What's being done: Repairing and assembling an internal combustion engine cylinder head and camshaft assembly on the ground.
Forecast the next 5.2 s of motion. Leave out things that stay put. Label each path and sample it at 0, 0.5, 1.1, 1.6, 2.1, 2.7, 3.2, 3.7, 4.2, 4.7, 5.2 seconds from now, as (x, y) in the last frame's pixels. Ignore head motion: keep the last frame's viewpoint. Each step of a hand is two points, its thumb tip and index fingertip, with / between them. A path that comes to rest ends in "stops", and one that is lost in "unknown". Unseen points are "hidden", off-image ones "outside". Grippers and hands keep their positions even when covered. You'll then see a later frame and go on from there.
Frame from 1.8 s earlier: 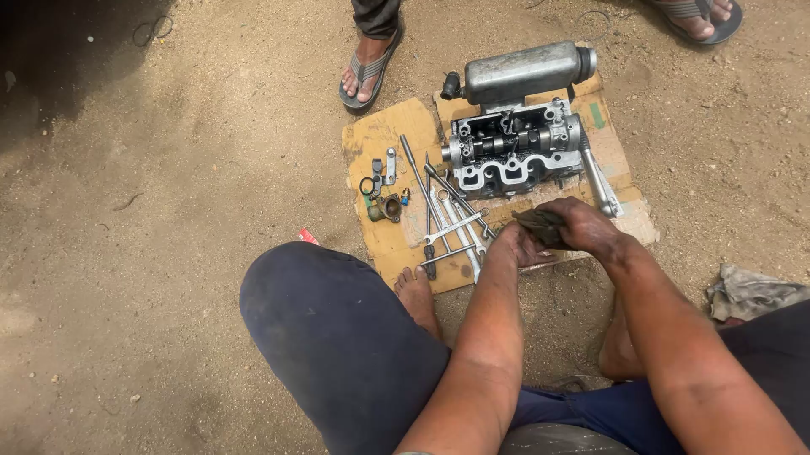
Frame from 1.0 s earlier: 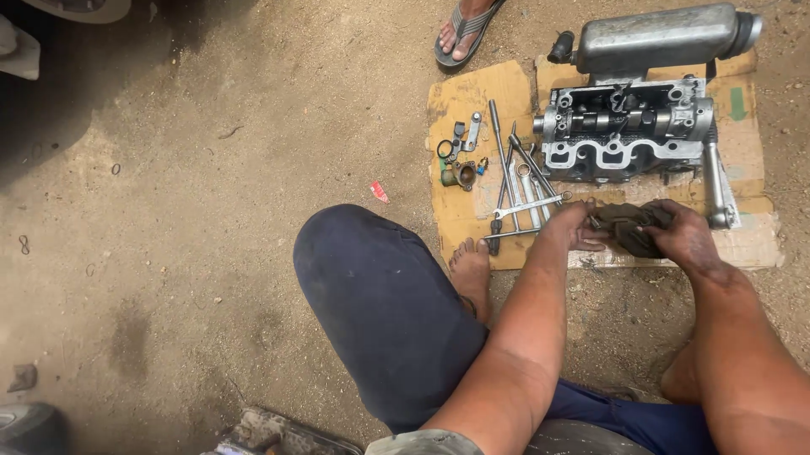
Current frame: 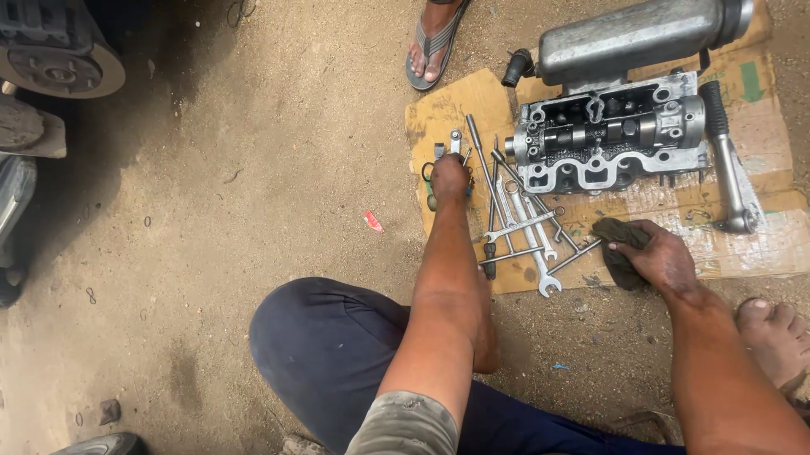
dark olive rag: (619, 249) (606, 249) stops
left hand: (469, 169)/(463, 162) (450, 109)/(444, 111) (650, 137)/(660, 122) (641, 137)/(662, 134) (646, 130)/(659, 121) (674, 137)/(681, 116) (649, 133)/(670, 125) (671, 140)/(687, 111) (670, 137)/(680, 120) (652, 126)/(672, 120) (656, 132)/(668, 124)
right hand: (608, 248)/(625, 230) (596, 244)/(614, 228) stops

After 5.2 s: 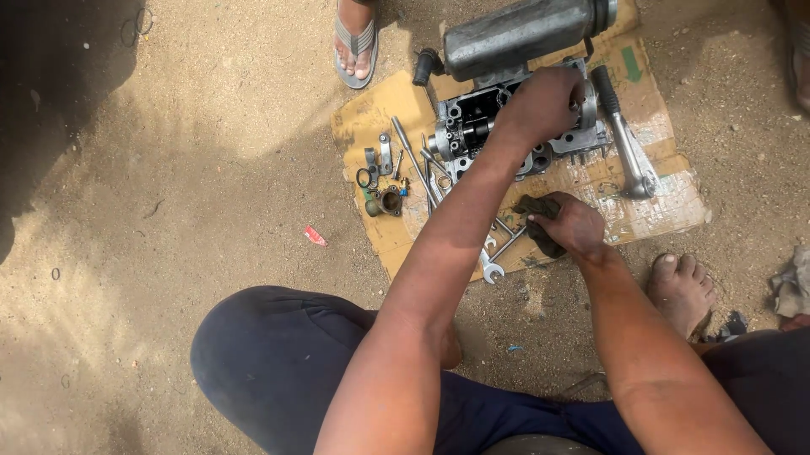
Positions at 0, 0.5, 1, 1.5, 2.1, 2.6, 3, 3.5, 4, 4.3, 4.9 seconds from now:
dark olive rag: (540, 222) (589, 155) (578, 132) (572, 134) (570, 140) (583, 164) (578, 129) (583, 143) (579, 148) (590, 144) (587, 148)
left hand: (564, 111)/(572, 102) (557, 110)/(570, 100) (557, 102)/(570, 96) (559, 101)/(574, 89) (557, 97)/(568, 86) (560, 93)/(568, 84) stops
right hand: (529, 219)/(545, 204) (594, 134)/(604, 128) (561, 141)/(578, 117) (555, 142)/(567, 119) (554, 144)/(569, 111) (577, 142)/(587, 128) (567, 112)/(582, 98) (579, 127)/(582, 106) (571, 121)/(574, 100) (578, 119)/(569, 107) (572, 128)/(576, 107)

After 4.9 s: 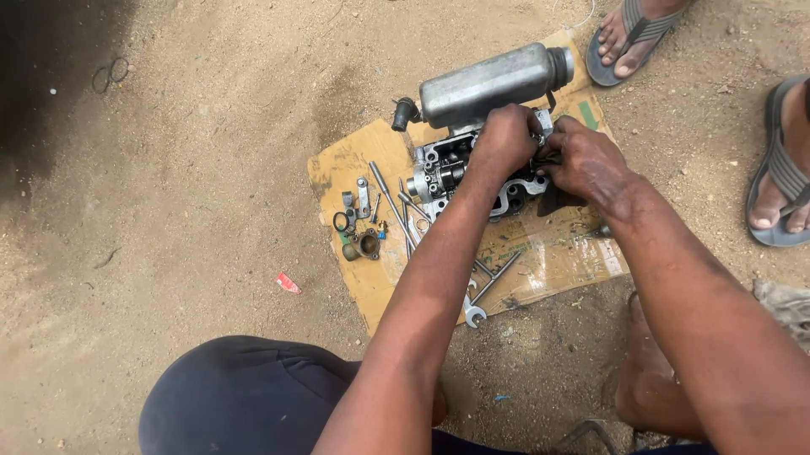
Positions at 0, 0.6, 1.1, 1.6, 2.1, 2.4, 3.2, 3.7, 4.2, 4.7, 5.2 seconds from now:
dark olive rag: (557, 192) (548, 192) (562, 177) (561, 183) (556, 178) (554, 175) (549, 178) (552, 186) (569, 184) stops
left hand: (533, 140)/(538, 130) (530, 140)/(531, 130) (530, 131)/(539, 125) (543, 130)/(551, 123) (540, 124)/(546, 118) (537, 118)/(548, 113) (540, 118)/(551, 112) (544, 123)/(554, 115) (561, 122)/(570, 117) (557, 119)/(566, 113) (559, 116)/(566, 112)
right hand: (542, 174)/(545, 155) (531, 169)/(541, 142) (548, 163)/(559, 151) (545, 161)/(555, 140) (542, 159)/(550, 139) (548, 159)/(561, 155) (552, 160)/(559, 150) (555, 168)/(563, 160) (569, 168)/(577, 161) (565, 164)/(572, 156) (565, 165)/(571, 154)

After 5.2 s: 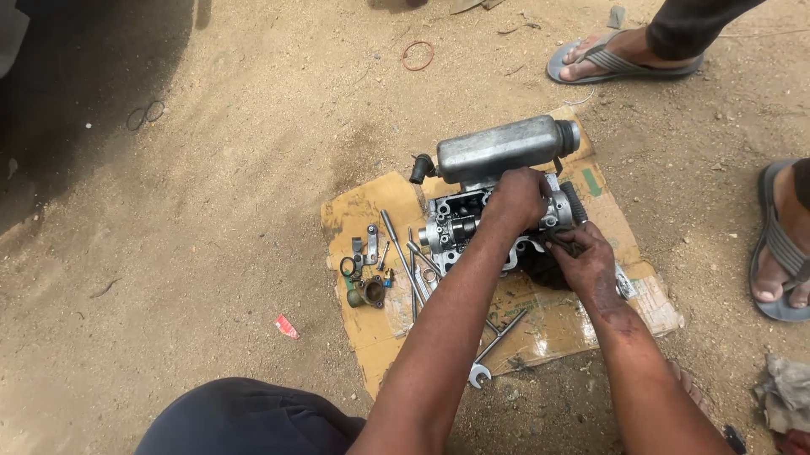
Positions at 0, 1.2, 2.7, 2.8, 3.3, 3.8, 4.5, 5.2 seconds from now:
dark olive rag: (549, 262) (548, 260) (560, 283) (559, 293) (542, 305) (547, 303) (539, 313) (534, 312)
right hand: (548, 247)/(554, 237) (550, 242)/(555, 235) (590, 254)/(592, 250) (584, 267)/(585, 262) (546, 287)/(546, 281) (542, 283)/(544, 278) (528, 296)/(529, 289) (524, 292)/(525, 285)

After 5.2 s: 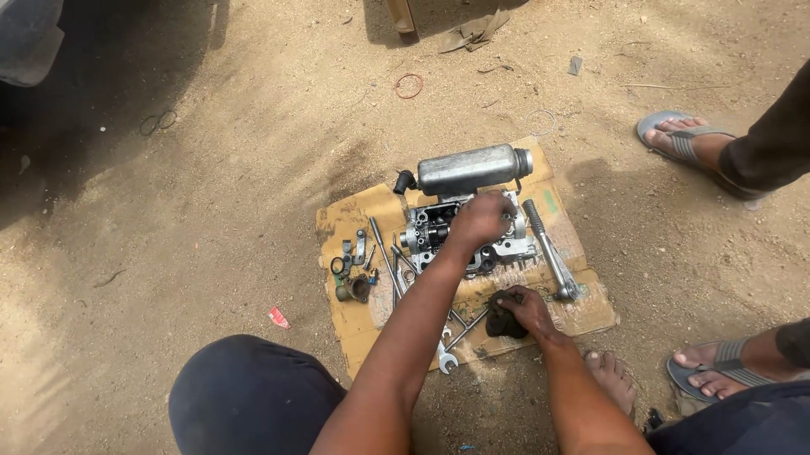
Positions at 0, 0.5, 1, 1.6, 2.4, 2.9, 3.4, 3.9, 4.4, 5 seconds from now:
dark olive rag: (505, 316) (503, 318) (502, 317) (496, 320) (494, 333) (495, 351) (495, 351) (495, 351) (486, 351) (487, 352)
left hand: (506, 224)/(513, 216) (493, 235)/(511, 225) (497, 237)/(509, 229) (500, 224)/(501, 223) (468, 202)/(466, 191) (404, 246)/(415, 260) (372, 283)/(386, 281) (371, 313)/(366, 304) (371, 307)/(365, 298) (361, 281)/(362, 271)
right hand: (498, 301)/(499, 295) (496, 303)/(497, 297) (496, 305)/(499, 298) (494, 311)/(499, 302) (495, 314)/(499, 301) (512, 273)/(528, 257) (507, 250)/(517, 238) (521, 260)/(529, 249) (505, 316)/(507, 312) (499, 324)/(502, 320)

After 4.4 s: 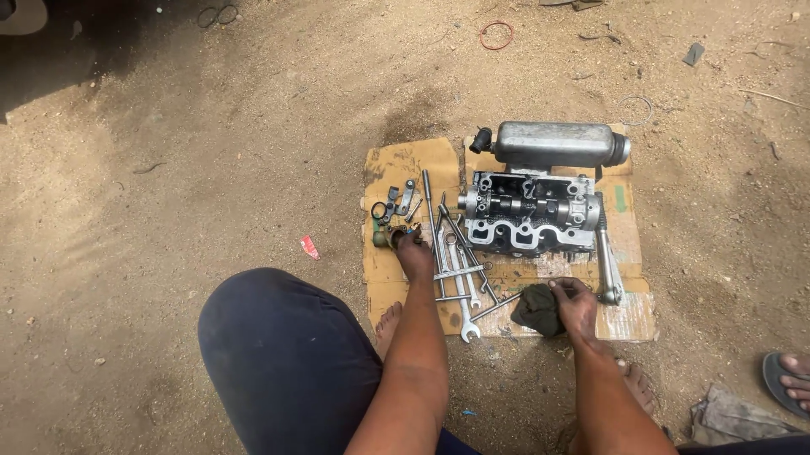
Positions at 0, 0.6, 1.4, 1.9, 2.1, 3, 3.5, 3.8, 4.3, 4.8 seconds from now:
dark olive rag: (539, 308) (537, 310) (538, 312) (574, 312) (561, 305) (576, 289) (550, 276) stops
black-handled screwdriver: (444, 280) (444, 280) (444, 280) (444, 280) (444, 280) (444, 280) (444, 280) (458, 260) (441, 262) (436, 235)
left hand: (422, 244)/(418, 234) (423, 215)/(426, 206) (483, 247)/(479, 251) (579, 289)/(569, 267) (555, 283)/(552, 269) (540, 274)/(540, 265) (442, 272)/(436, 260) (445, 276)/(427, 259) (427, 279)/(419, 272) (396, 246)/(392, 255)
right hand: (555, 284)/(558, 281) (547, 291)/(549, 287) (530, 309)/(529, 288) (580, 279)/(572, 269) (568, 281)/(556, 271) (585, 285)/(594, 276) (538, 294)/(550, 274) (534, 293)/(546, 276) (532, 288)/(544, 275) (538, 282)/(536, 283)

